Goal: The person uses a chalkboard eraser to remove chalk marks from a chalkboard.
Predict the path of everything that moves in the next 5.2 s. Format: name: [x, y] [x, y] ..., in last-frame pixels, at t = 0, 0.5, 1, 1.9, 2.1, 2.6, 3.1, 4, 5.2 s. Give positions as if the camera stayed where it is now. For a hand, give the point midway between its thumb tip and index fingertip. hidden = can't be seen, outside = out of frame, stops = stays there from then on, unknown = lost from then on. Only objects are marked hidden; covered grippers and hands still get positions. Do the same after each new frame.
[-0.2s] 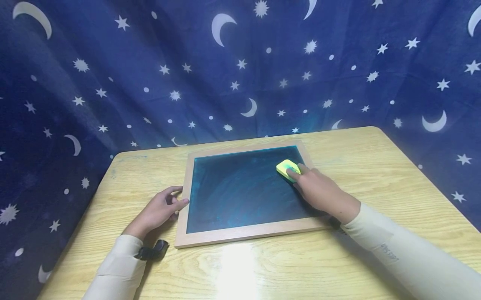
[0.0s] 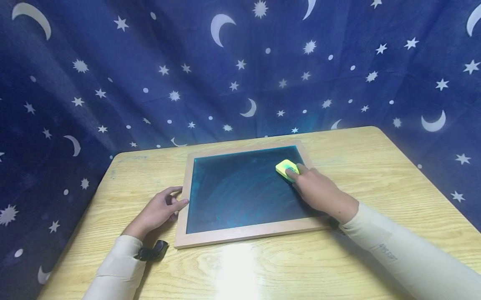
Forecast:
yellow chalkboard eraser: [289, 171] [275, 173] [256, 176] [231, 189] [236, 187] [260, 180] [267, 180] [307, 166] [332, 170]
right hand: [293, 177] [282, 180] [262, 184] [238, 197] [242, 194] [264, 189] [272, 189] [312, 173] [335, 177]

